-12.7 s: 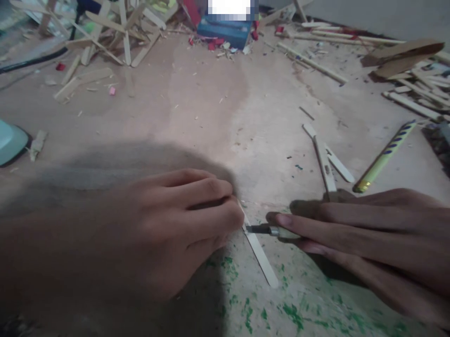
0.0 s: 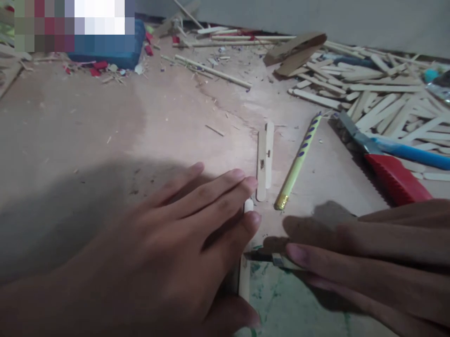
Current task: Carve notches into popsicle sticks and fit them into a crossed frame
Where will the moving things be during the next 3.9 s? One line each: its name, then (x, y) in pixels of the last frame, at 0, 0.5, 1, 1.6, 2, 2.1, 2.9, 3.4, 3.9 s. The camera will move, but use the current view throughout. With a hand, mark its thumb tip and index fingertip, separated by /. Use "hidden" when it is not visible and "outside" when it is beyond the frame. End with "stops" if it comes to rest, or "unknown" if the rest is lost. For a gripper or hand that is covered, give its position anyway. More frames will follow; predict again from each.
small carving knife with pale handle: hidden hidden (291, 254) (307, 229) (288, 240) (278, 258) (272, 239) (282, 240) (270, 236)
wooden popsicle stick: (245, 262) (247, 262) (244, 259) (244, 267) (235, 237) (234, 243) (238, 238) (239, 240) (237, 235)
left hand: (249, 294)/(253, 219) (249, 299)/(255, 218) (254, 305)/(258, 222) (263, 326)/(248, 223) (238, 271)/(244, 206) (237, 270)/(245, 206) (234, 268)/(249, 207) (237, 264)/(249, 214) (238, 272)/(247, 202)

